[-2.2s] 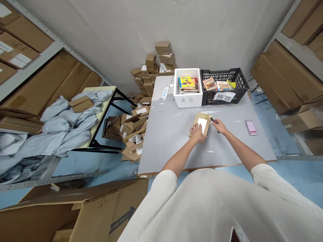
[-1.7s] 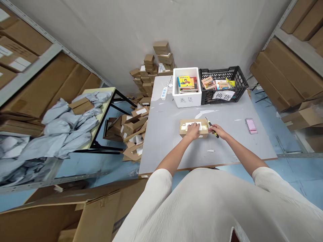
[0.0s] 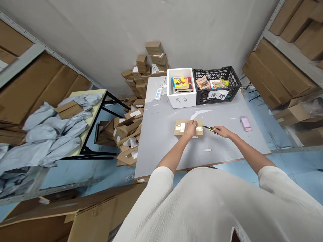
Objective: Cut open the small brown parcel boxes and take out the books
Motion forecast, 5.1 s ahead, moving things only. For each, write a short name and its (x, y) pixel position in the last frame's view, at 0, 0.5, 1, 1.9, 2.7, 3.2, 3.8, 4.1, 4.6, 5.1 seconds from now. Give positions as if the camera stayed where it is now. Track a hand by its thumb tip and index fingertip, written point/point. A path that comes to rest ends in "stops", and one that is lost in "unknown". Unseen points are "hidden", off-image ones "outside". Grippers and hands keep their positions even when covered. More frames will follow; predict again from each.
small brown parcel box: (189, 128) (189, 128) (189, 129) (189, 129) (190, 129) (195, 134) (196, 131) (196, 131) (196, 128) (193, 128)
black and yellow utility knife: (211, 128) (210, 130) (210, 129) (211, 127) (205, 126) (209, 123) (211, 129) (212, 125) (211, 122) (198, 126)
left hand: (195, 129)/(198, 122) (196, 127)/(198, 123) (196, 129)/(198, 121) (195, 128)/(198, 121) (187, 136)/(181, 126) (190, 134)/(185, 129) (192, 141)/(183, 127) (190, 137)/(181, 125) (184, 130)/(181, 124) (186, 130)/(183, 124)
right hand: (212, 130)/(212, 131) (211, 132)/(208, 129) (211, 131)/(209, 127) (212, 129)/(210, 126) (204, 129)/(204, 127) (208, 125)/(209, 124) (209, 128)/(210, 128) (210, 126)/(211, 126) (209, 122)/(210, 122) (198, 128)/(196, 127)

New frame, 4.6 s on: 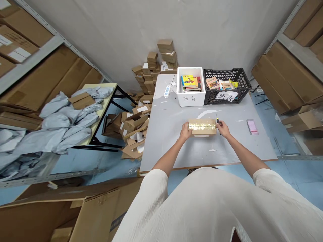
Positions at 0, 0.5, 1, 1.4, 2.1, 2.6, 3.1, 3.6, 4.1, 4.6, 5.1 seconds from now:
black and yellow utility knife: (219, 122) (205, 126) (198, 124) (199, 124) (208, 124) (218, 124) (225, 125) (227, 127) (227, 127) (224, 127) (222, 129)
left hand: (191, 129)/(188, 122) (192, 129)/(190, 122) (193, 128)/(191, 122) (192, 128)/(191, 122) (191, 129)/(195, 124) (191, 129)/(195, 123) (192, 131)/(196, 124) (208, 135)/(209, 128) stops
right hand: (216, 123)/(216, 122) (205, 128)/(203, 126) (199, 125)/(199, 125) (200, 125)/(200, 125) (208, 125)/(209, 127) (219, 126)/(219, 127) (226, 127)/(225, 128) (227, 129)/(225, 128) (228, 129)/(226, 129) (226, 128)/(225, 129) (222, 131)/(226, 134)

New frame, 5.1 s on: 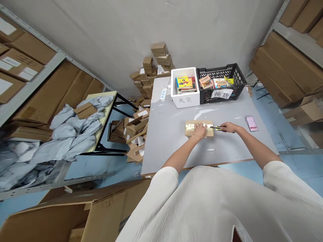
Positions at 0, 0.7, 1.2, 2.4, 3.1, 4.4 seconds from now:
black and yellow utility knife: (219, 128) (221, 127) (221, 129) (210, 121) (208, 125) (211, 128)
left hand: (204, 135)/(206, 128) (204, 127)/(206, 123) (204, 127)/(206, 121) (203, 136)/(203, 128) unknown
right hand: (218, 130)/(223, 132) (223, 129)/(222, 130) (222, 132)/(219, 128) (211, 124)/(210, 121) (208, 128)/(208, 126) (207, 126)/(210, 127)

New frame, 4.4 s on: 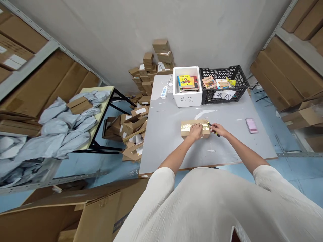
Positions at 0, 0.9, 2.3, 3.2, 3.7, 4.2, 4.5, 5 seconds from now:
small brown parcel box: (195, 128) (195, 129) (208, 129) (208, 130) (211, 130) stops
black and yellow utility knife: (212, 128) (214, 126) (231, 128) (230, 128) (232, 126) (240, 126) (239, 127) (244, 129)
left hand: (203, 135)/(203, 128) (202, 138)/(204, 129) (212, 129)/(215, 124) (214, 128)/(214, 122) (217, 128)/(217, 122) (217, 130)/(219, 126) (217, 131)/(218, 126) (209, 132)/(209, 126)
right hand: (209, 126)/(211, 127) (215, 128)/(216, 129) (231, 131)/(227, 127) (230, 130)/(227, 126) (233, 129)/(231, 126) (241, 130)/(241, 128) (241, 131)/(241, 129) (234, 129)/(232, 127)

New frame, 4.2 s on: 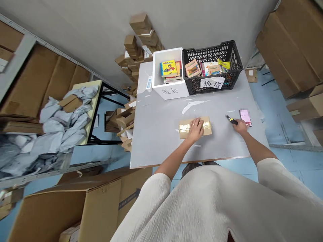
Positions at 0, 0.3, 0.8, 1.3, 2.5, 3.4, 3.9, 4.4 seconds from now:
left hand: (202, 127)/(204, 122) (201, 128)/(204, 122) (192, 130)/(193, 122) (184, 130)/(181, 122) (181, 127)/(181, 129) (184, 139)/(187, 129) (181, 137)/(177, 119) (180, 138)/(178, 116)
right hand: (234, 124)/(234, 122) (233, 125)/(234, 122) (224, 124)/(223, 122) (210, 126)/(209, 123) (205, 119)/(206, 116) (200, 126)/(207, 115) (196, 126)/(203, 114) unknown

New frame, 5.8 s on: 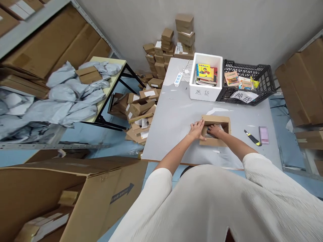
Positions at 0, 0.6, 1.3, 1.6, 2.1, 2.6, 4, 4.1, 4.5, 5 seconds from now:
small brown parcel box: (216, 130) (215, 129) (211, 131) (204, 127) (204, 128) (204, 127) (197, 115) (195, 112) (192, 107) (192, 107)
small book in white translucent wrap: (212, 131) (212, 132) (212, 126) (218, 117) (235, 129) (223, 139) (220, 140) stops
left hand: (207, 141)/(206, 120) (206, 141)/(205, 121) (203, 139)/(198, 131) (196, 136)/(193, 123) (194, 136)/(193, 118) (194, 137)/(193, 120) (191, 130)/(193, 116) (190, 127)/(191, 113) (187, 121)/(187, 110) (208, 127)/(212, 119)
right hand: (213, 136)/(208, 134) (211, 136)/(208, 133) (215, 125)/(210, 120) (225, 113)/(227, 106) (240, 128)/(242, 122) (226, 140)/(227, 134) (210, 125)/(207, 115) (208, 122)/(206, 113) (204, 118)/(203, 109) (221, 127)/(219, 123)

